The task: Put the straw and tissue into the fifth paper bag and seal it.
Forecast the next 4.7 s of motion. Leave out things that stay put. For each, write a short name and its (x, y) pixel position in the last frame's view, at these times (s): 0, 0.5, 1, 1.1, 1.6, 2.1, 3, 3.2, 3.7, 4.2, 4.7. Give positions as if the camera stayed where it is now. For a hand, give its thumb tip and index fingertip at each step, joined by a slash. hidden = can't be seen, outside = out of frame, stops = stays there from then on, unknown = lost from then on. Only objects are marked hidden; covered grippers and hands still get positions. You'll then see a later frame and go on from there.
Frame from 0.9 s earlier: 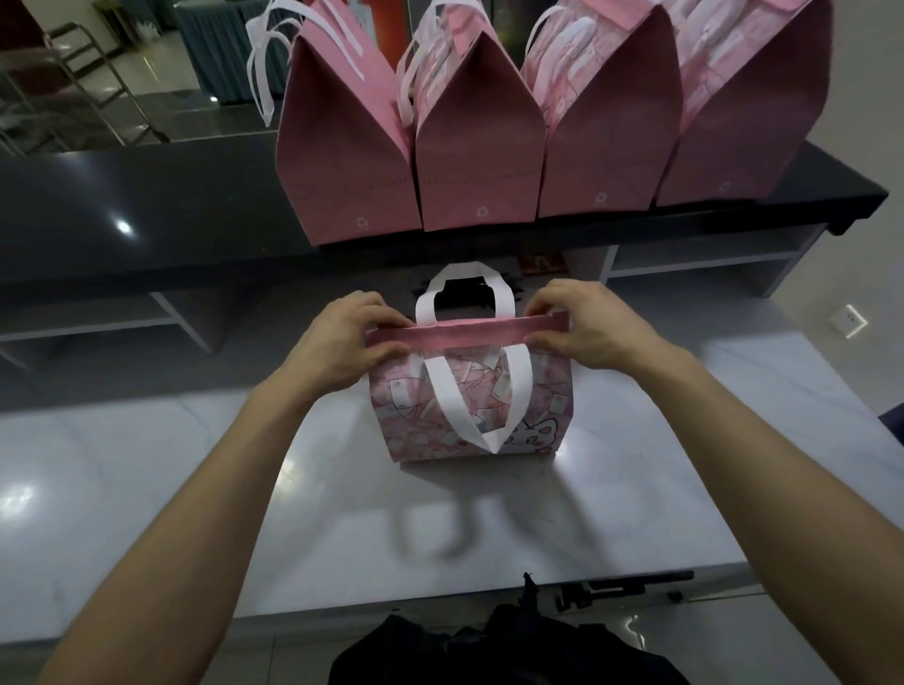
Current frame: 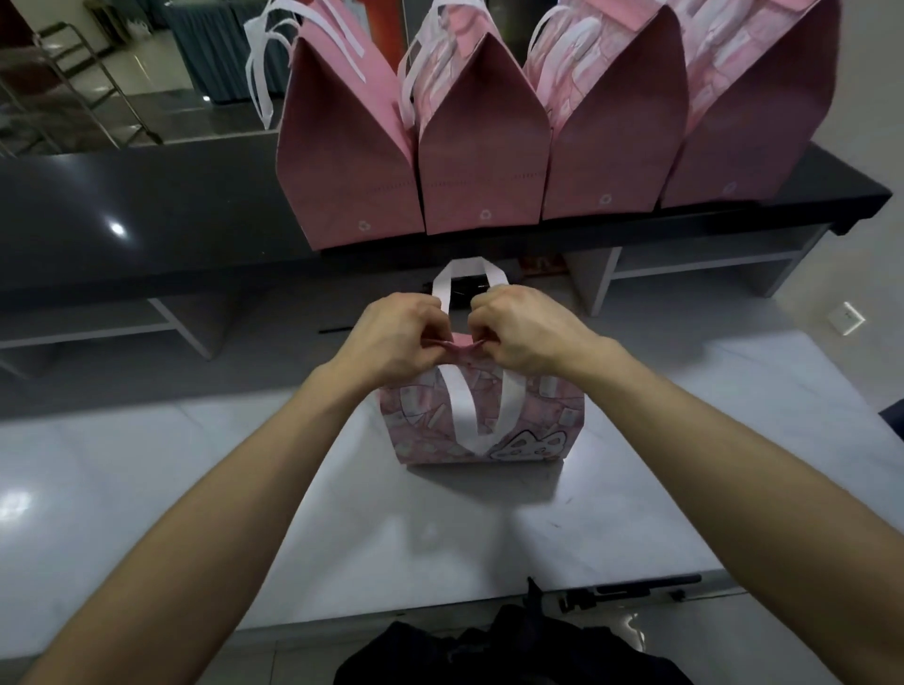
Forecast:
pink patterned bag with white handles: (479, 400) (478, 397) (480, 400) (481, 398) (479, 393) (480, 400) (484, 409) (494, 411) (503, 410) (504, 407) (473, 396)
left hand: (462, 351)/(446, 346) (409, 346)/(408, 340) (405, 354)/(388, 342) (402, 351)/(391, 326) (388, 423)/(387, 400) (411, 467)/(384, 433) (415, 519)/(428, 489) (388, 485)/(377, 455) (458, 477)/(435, 483) (461, 484)/(430, 466) (378, 427)/(366, 443)
right hand: (479, 341)/(485, 344) (513, 337)/(520, 330) (562, 332)/(558, 330) (562, 331)/(561, 316) (569, 408)/(571, 410) (567, 440)/(575, 418) (582, 426)/(594, 427) (543, 467)/(550, 445) (549, 474)/(566, 465) (556, 478)/(586, 421) (600, 443)/(586, 436)

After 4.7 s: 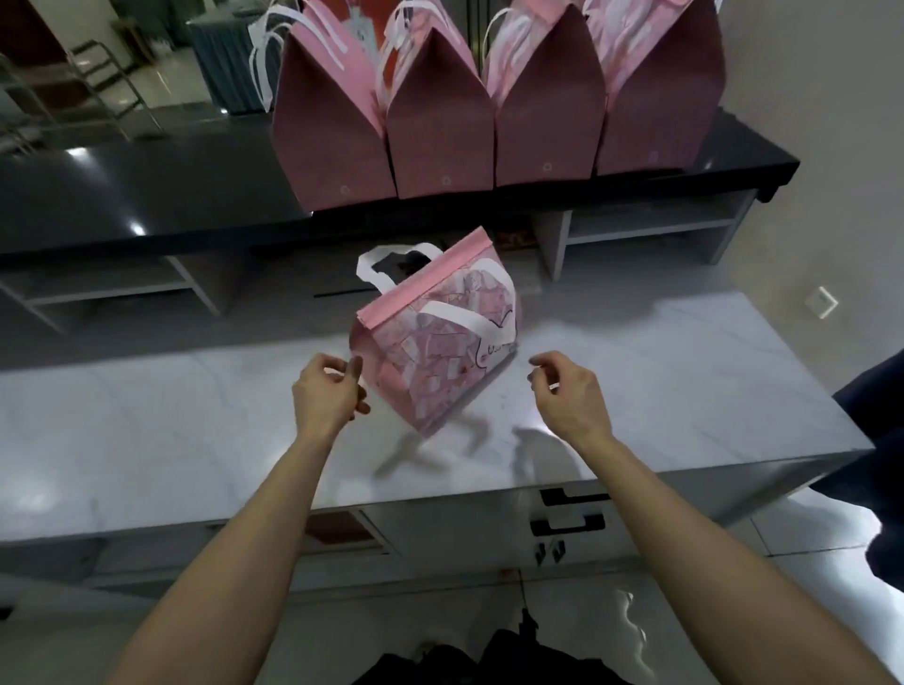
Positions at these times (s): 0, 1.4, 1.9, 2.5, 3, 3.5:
pink patterned bag with white handles: (436, 333) (333, 344) (124, 213) (178, 154) (224, 138) (238, 136)
left hand: (355, 356)/(345, 371) (338, 431)/(293, 353) (145, 318)/(67, 218) (179, 210)/(135, 147) (225, 184)/(190, 125) (224, 192)/(175, 136)
right hand: (539, 368)/(529, 364) (334, 428)/(374, 315) (144, 313)/(167, 177) (214, 233)/(250, 178) (310, 326)/(334, 302) (313, 337)/(333, 313)

